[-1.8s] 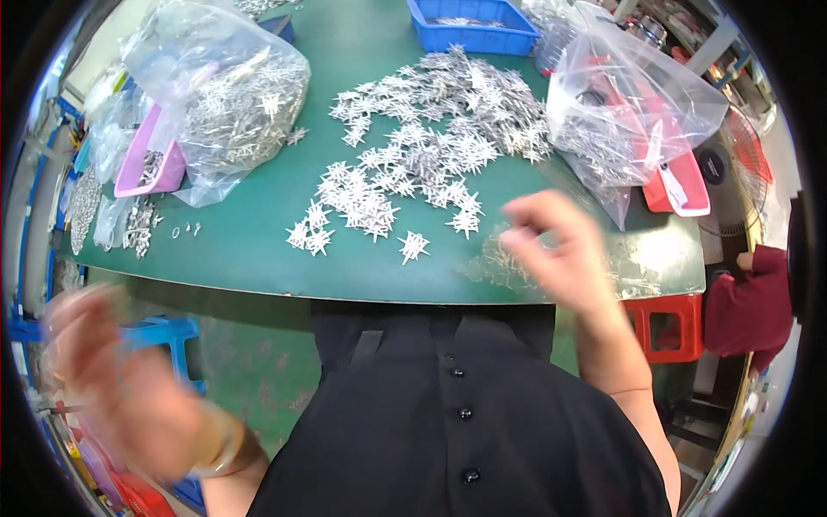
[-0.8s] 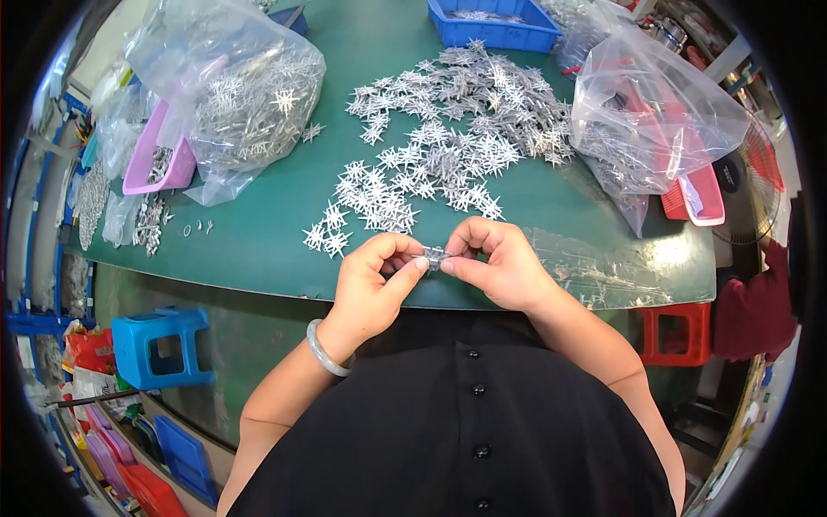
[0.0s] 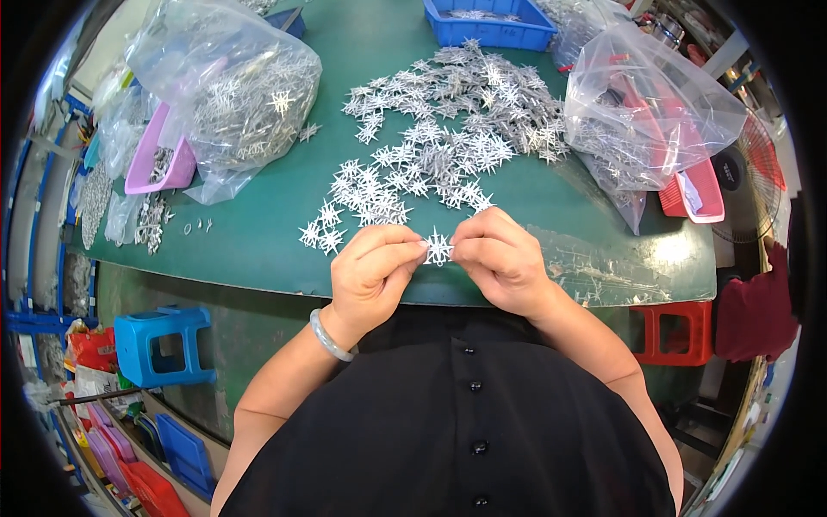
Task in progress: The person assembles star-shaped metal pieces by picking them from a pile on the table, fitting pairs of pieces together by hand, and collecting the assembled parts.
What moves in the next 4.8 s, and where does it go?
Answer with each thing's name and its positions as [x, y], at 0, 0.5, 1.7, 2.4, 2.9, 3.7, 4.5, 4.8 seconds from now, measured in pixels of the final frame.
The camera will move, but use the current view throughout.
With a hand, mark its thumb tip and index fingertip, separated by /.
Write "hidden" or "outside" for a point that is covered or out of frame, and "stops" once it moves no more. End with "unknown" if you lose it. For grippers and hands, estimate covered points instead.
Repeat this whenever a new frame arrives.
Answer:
silver star-shaped metal piece: [438, 248] [412, 232] [435, 268] [427, 255] hidden hidden hidden hidden
silver star-shaped metal piece: hidden [477, 222] [461, 240] [456, 242] [421, 239] [418, 248] hidden hidden
silver star-shaped metal piece: hidden [479, 207] [479, 207] [479, 207] [479, 207] [467, 234] [468, 246] [427, 243]
left hand: [414, 252]/[421, 247] [402, 240]/[399, 236] [445, 241]/[453, 236] [450, 259]/[460, 232] [416, 233]/[426, 228] [456, 242]/[455, 234] [447, 254]/[451, 242] [420, 242]/[420, 235]
right hand: [460, 258]/[460, 253] [487, 228]/[495, 211] [478, 248]/[478, 236] [477, 252]/[482, 242] [485, 224]/[498, 208] [474, 255]/[486, 219] [484, 248]/[485, 239] [478, 220]/[485, 202]

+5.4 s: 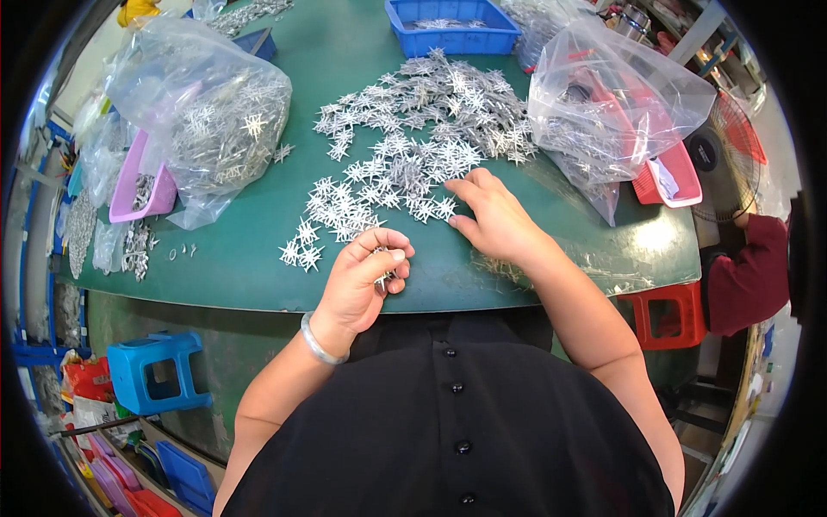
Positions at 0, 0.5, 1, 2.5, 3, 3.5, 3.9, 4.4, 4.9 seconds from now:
silver star-shaped metal piece: [385, 268] [389, 254] [395, 253] hidden hidden hidden hidden hidden hidden
silver star-shaped metal piece: [445, 208] [453, 219] [447, 233] [377, 249] [385, 249] hidden hidden hidden hidden
silver star-shaped metal piece: hidden [424, 209] [424, 209] [428, 220] [438, 227] [443, 230] [443, 237] [433, 248] [422, 248]
left hand: [398, 251]/[402, 240] [421, 250]/[420, 239] [430, 243]/[427, 238] [404, 245]/[403, 236] [419, 236]/[418, 231] [420, 239]/[419, 229] [421, 242]/[426, 227] [427, 257]/[423, 238] [422, 256]/[413, 242]
right hand: [458, 219]/[456, 195] [460, 228]/[466, 220] [455, 239]/[457, 234] [442, 215]/[450, 215] [445, 240]/[445, 235] [448, 241]/[449, 234] [464, 234]/[463, 224] [454, 245]/[451, 237] [434, 246]/[427, 235]

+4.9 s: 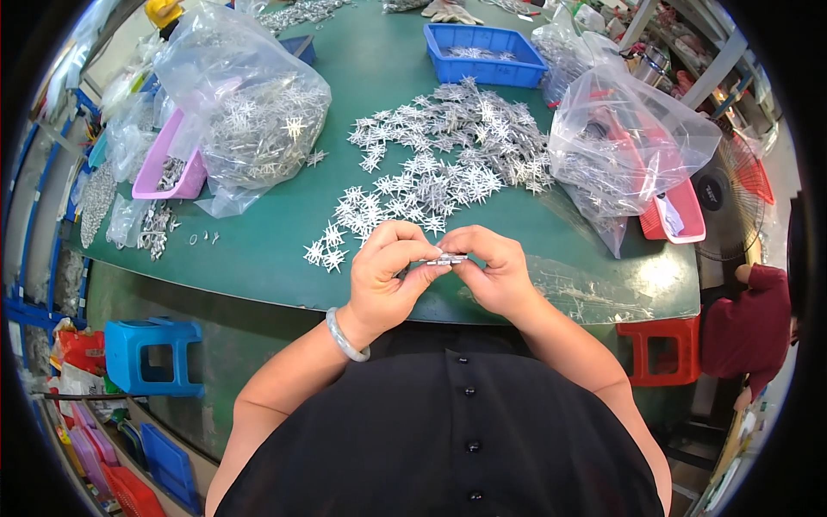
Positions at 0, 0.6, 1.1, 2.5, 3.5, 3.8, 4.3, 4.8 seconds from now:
silver star-shaped metal piece: [443, 260] [450, 257] [549, 179] hidden hidden hidden hidden hidden
silver star-shaped metal piece: hidden hidden hidden hidden [450, 200] [449, 212] [454, 224] [453, 229]
left hand: [443, 267]/[437, 253] [447, 264]/[442, 252] [430, 253]/[429, 243] [212, 70]/[221, 69] [393, 239]/[393, 223] [435, 230]/[433, 208] [445, 231]/[445, 226] [448, 238]/[450, 231]
right hand: [453, 260]/[448, 249] [452, 265]/[447, 253] [546, 189]/[550, 177] [482, 215]/[485, 199] [452, 209]/[454, 201] [463, 216]/[463, 210] [468, 236]/[464, 229] [472, 236]/[471, 231]

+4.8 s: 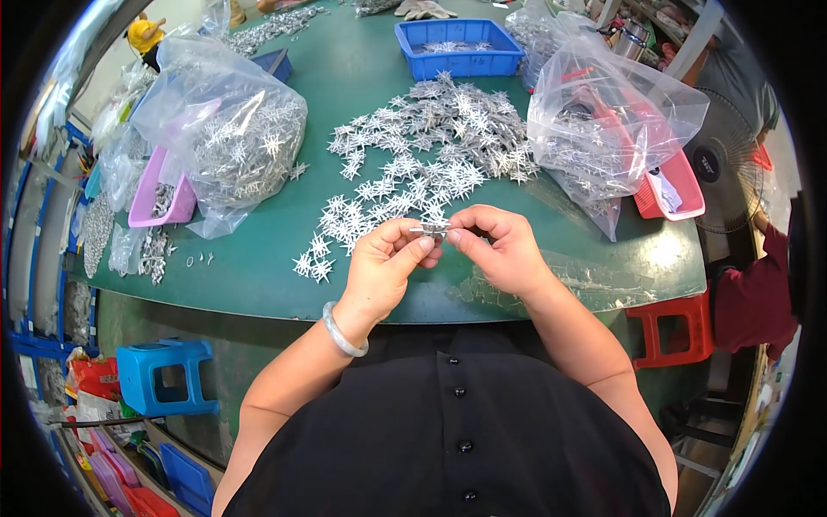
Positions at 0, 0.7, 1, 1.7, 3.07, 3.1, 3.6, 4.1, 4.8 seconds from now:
silver star-shaped metal piece: [433, 230] [436, 239] [437, 237] [440, 258] [453, 261] [452, 256] hidden hidden hidden
left hand: [428, 239]/[430, 232] [427, 243]/[428, 233] [429, 247]/[430, 236] [434, 264]/[434, 257] [442, 263]/[444, 257] [442, 263]/[443, 256] [414, 265]/[420, 259] unknown
right hand: [453, 235]/[451, 230] [455, 241]/[454, 240] [456, 241]/[455, 241] [451, 249]/[443, 245] [465, 244]/[461, 249] [470, 238]/[467, 244] [569, 103]/[568, 90] [435, 207]/[441, 206] [452, 244]/[444, 245]

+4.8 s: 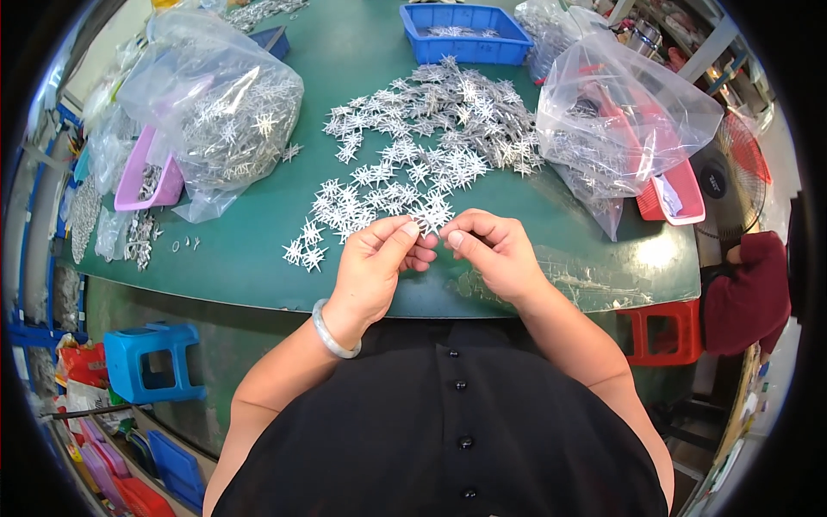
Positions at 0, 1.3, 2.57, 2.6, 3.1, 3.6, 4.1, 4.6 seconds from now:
silver star-shaped metal piece: [432, 220] [438, 240] [388, 266] [387, 264] [393, 258] hidden hidden hidden
silver star-shaped metal piece: hidden hidden [439, 212] [438, 212] [434, 225] [438, 238] hidden hidden
left hand: [409, 225]/[423, 225] [421, 247]/[427, 235] [386, 253]/[386, 247] [385, 253]/[386, 244] [418, 256]/[419, 239] [426, 254]/[432, 235] [395, 252]/[400, 237] [371, 251]/[376, 240]
right hand: [452, 237]/[444, 237] [454, 239]/[449, 236] [449, 220]/[452, 207] [449, 220]/[453, 207] [447, 220]/[452, 222] [452, 225]/[451, 231] [638, 80]/[641, 83] [425, 216]/[425, 213]

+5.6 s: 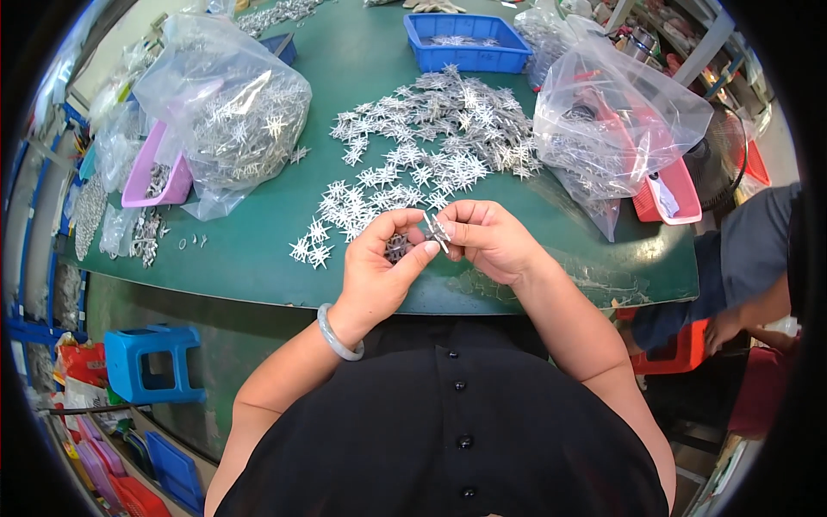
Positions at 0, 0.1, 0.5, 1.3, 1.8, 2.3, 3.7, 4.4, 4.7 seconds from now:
silver star-shaped metal piece: [437, 233] [439, 233] [435, 227] [400, 240] [404, 253] [408, 254] hidden hidden hidden
silver star-shaped metal piece: hidden hidden hidden hidden [463, 185] [472, 192] [470, 226] [480, 227] [479, 231]
left hand: [431, 249]/[422, 217] [434, 251]/[424, 217] [434, 250]/[430, 209] [387, 226]/[401, 227] [402, 239]/[413, 226] [420, 244]/[426, 230] [446, 235]/[457, 216] [456, 239]/[466, 225] [458, 242]/[465, 225]
right hand: [443, 225]/[440, 229] [445, 226]/[442, 230] [445, 230]/[450, 230] [468, 188]/[467, 179] [471, 192]/[463, 174] [476, 197]/[478, 185] [495, 241]/[494, 229] [495, 236]/[494, 224] [494, 234]/[490, 224]

